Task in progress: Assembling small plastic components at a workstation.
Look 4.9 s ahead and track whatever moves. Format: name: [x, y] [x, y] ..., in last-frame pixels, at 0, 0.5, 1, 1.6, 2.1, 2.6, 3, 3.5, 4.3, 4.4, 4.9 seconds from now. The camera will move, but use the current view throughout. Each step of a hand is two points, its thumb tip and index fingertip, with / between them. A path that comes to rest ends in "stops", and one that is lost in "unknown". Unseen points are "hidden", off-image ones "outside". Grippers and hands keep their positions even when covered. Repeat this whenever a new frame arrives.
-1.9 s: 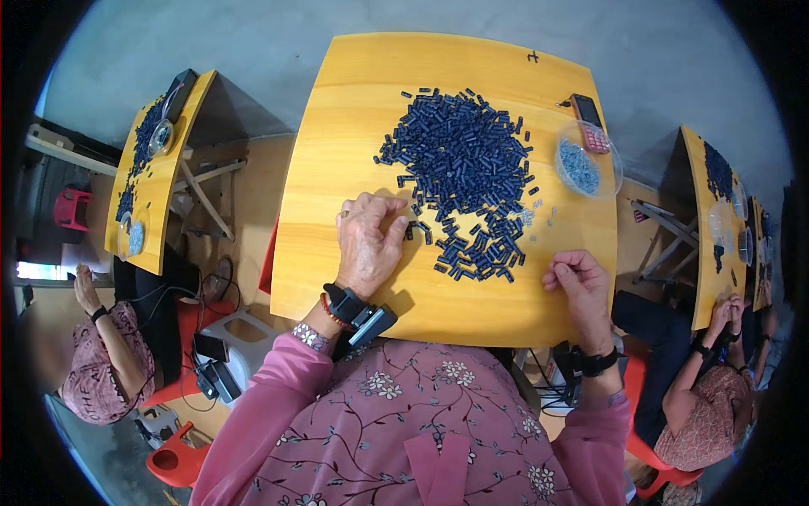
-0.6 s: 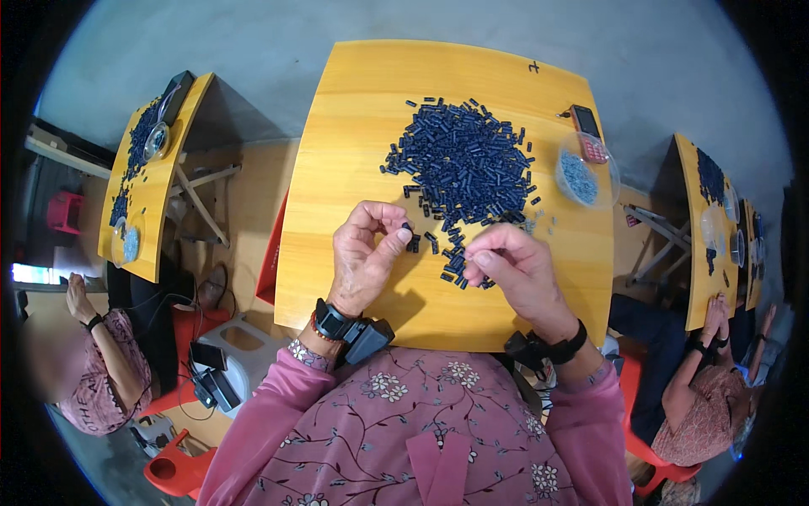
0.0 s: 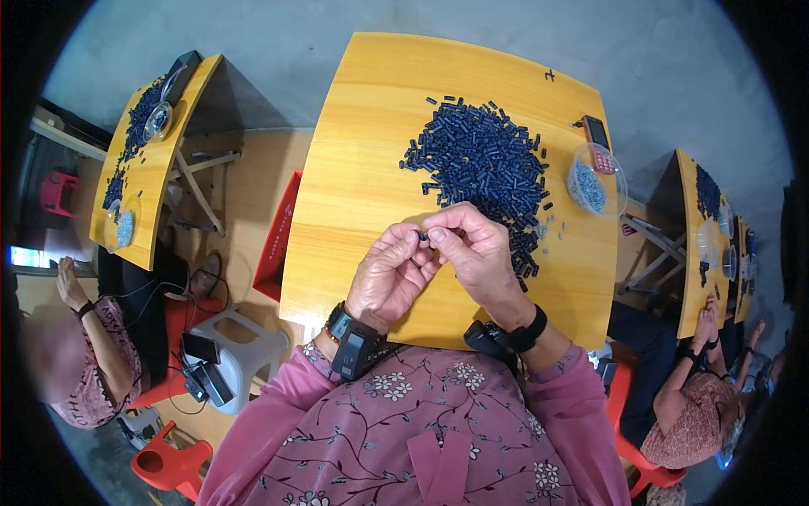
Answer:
dark blue plastic tube: [422, 237] [427, 238] [426, 255] [436, 261] [445, 266] [437, 264] [431, 263] [423, 259] stops
left hand: [410, 234]/[416, 233] [413, 239]/[416, 237] [420, 255]/[420, 251] [422, 262]/[421, 259] [439, 267]/[437, 260] [440, 280]/[432, 278] [429, 263]/[428, 258] [420, 260]/[418, 256] stops
right hand: [436, 232]/[431, 229] [443, 233]/[437, 231] [440, 251]/[431, 246] [445, 269]/[439, 263] [458, 276]/[455, 262] [456, 286]/[452, 282] [493, 245]/[489, 236] [490, 239]/[488, 235] [487, 238]/[488, 235] [491, 238]/[493, 235] [500, 225]/[504, 225]

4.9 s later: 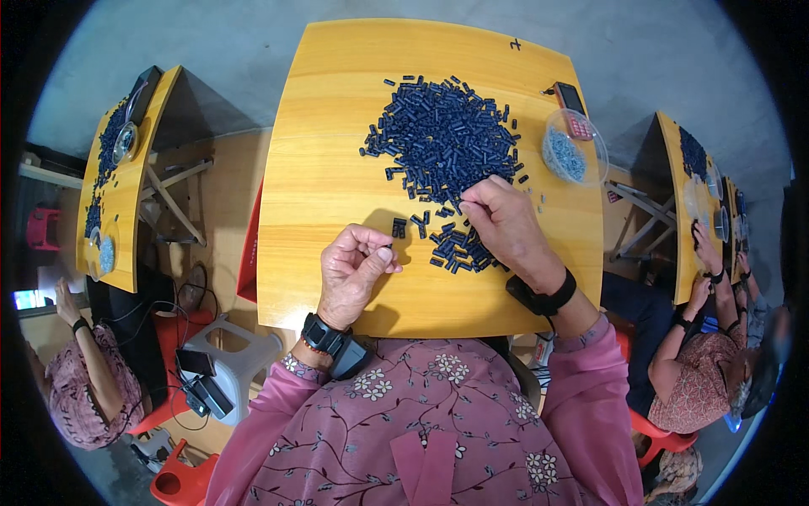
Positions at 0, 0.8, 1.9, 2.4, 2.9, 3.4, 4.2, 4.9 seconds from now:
right hand: [471, 204]/[476, 204] [592, 205]/[594, 197] [447, 209]/[451, 209] [405, 233]/[401, 228] [404, 230]/[401, 227] [409, 231]/[401, 225] [406, 235]/[397, 232] [398, 243]/[392, 239]

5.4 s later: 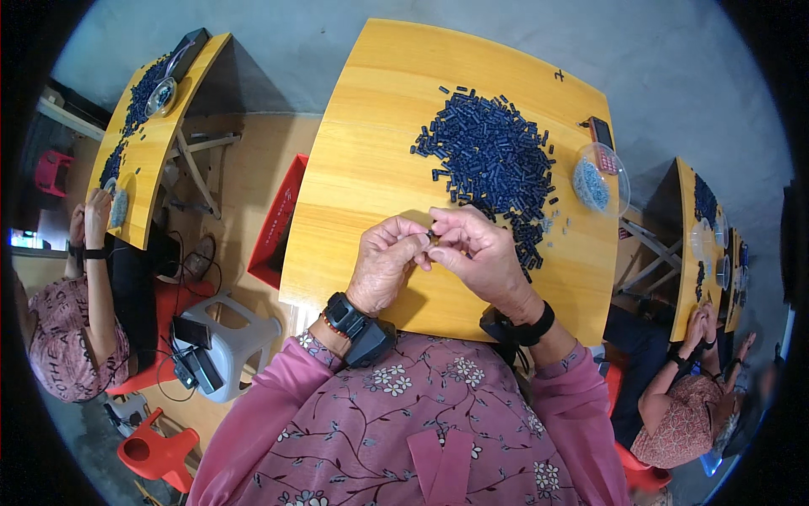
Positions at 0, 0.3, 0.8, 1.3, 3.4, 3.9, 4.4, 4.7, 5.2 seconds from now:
left hand: [421, 237]/[423, 237] [423, 240]/[426, 236] [431, 246]/[435, 248] [428, 244]/[432, 248] [401, 207]/[401, 195] [422, 200]/[425, 191] [423, 194]/[426, 185] [444, 201]/[447, 190] [437, 201]/[435, 191]
right hand: [433, 251]/[433, 224] [427, 255]/[431, 230] [432, 254]/[442, 237] [433, 264]/[441, 246] [548, 229]/[549, 221] [555, 212]/[555, 212] [556, 214]/[557, 213] [529, 269]/[533, 266] [529, 268]/[522, 262]

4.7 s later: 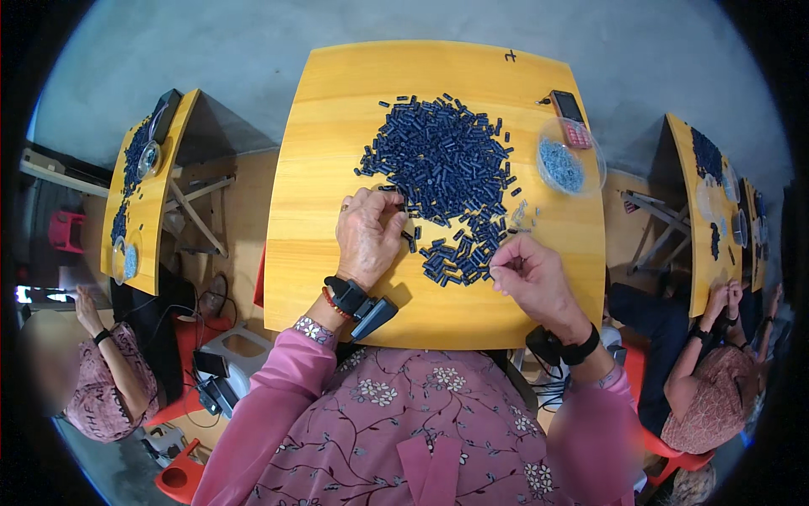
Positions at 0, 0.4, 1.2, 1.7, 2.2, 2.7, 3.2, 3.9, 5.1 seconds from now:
dark blue plastic tube: hidden [392, 209] [388, 239] [385, 236] [392, 240] [399, 244] [406, 248] [405, 248] [406, 255]
tiny light blue plastic insert: [490, 269] [477, 265] [409, 240] [413, 239] [407, 249] [410, 249] [414, 249] hidden hidden
left hand: [399, 216]/[399, 204] [392, 216]/[388, 207] [378, 239]/[376, 231] [381, 237]/[380, 233] [397, 249]/[396, 243] [405, 251]/[409, 236] [406, 250]/[402, 244] [413, 257]/[403, 246] [411, 265]/[403, 257]
right hand: [495, 271]/[498, 267] [491, 271]/[484, 265] [417, 240]/[412, 233] [422, 241]/[417, 234] [418, 250]/[413, 243] [421, 251]/[416, 246] [423, 251]/[418, 244] [418, 245]/[413, 242] [418, 258]/[411, 251]

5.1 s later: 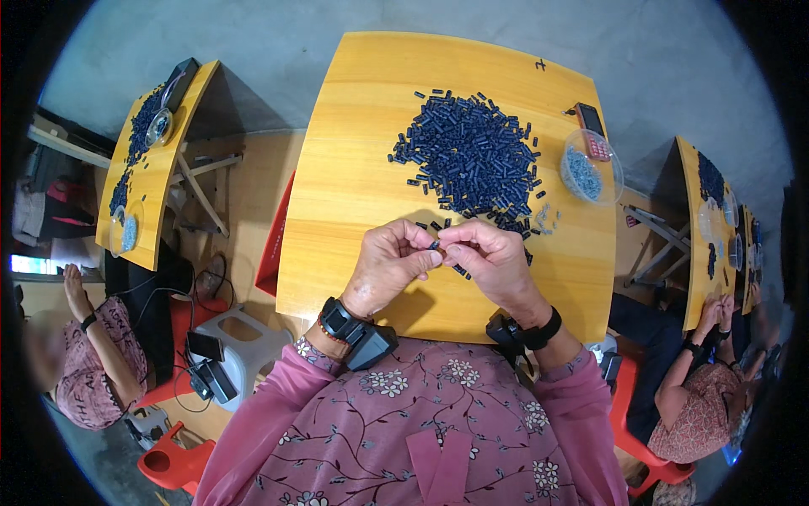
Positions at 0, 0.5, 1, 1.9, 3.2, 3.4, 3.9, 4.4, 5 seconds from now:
dark blue plastic tube: [434, 245] [424, 243] [415, 240] [418, 239] [431, 246] [430, 248] [434, 245] stops
small dark blue plastic plug: hidden hidden hidden [433, 227] [434, 240] [432, 243] hidden hidden [438, 238]
left hand: [438, 255]/[431, 247] [438, 273]/[432, 267] [414, 242]/[409, 237] [414, 243]/[413, 238] [433, 254]/[428, 248] [432, 255]/[428, 251] [433, 254]/[428, 250] [430, 247]/[435, 240] [433, 251]/[433, 251]
right hand: [447, 249]/[441, 241] [452, 273]/[441, 264] [458, 208]/[456, 207] [443, 231]/[435, 221] [442, 238]/[446, 239] [440, 240]/[444, 240] [440, 246]/[437, 250] [432, 263]/[429, 231] [449, 242]/[448, 236]

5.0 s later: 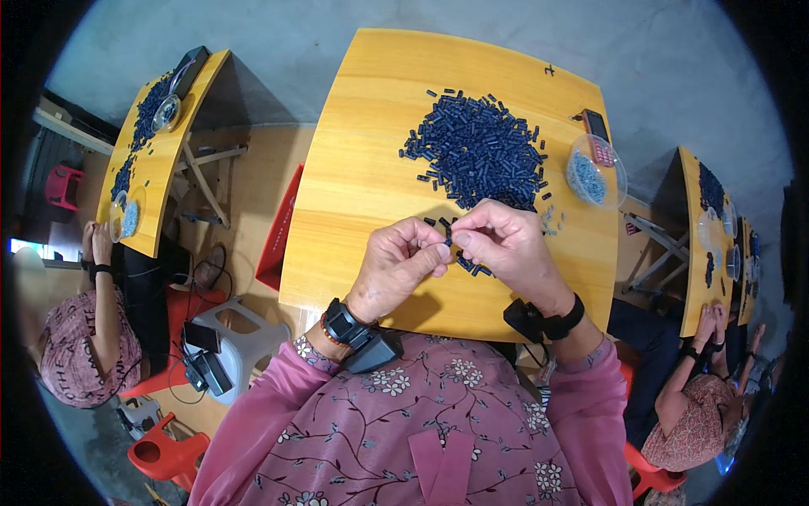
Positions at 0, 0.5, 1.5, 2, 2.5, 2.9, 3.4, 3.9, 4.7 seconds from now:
left hand: [443, 246]/[443, 246] [441, 246]/[446, 249] [441, 250]/[447, 254] [437, 261]/[439, 266] [326, 225]/[330, 225] [231, 265]/[233, 268] [222, 251]/[216, 249] [415, 195]/[425, 181] [421, 198]/[425, 194]
right hand: [459, 237]/[459, 232] [457, 240]/[452, 232] [440, 271]/[455, 246] [435, 289]/[453, 271] [513, 256]/[519, 252] [541, 217]/[542, 218] [544, 217]/[548, 219] [501, 288]/[510, 287] [498, 277]/[493, 268]

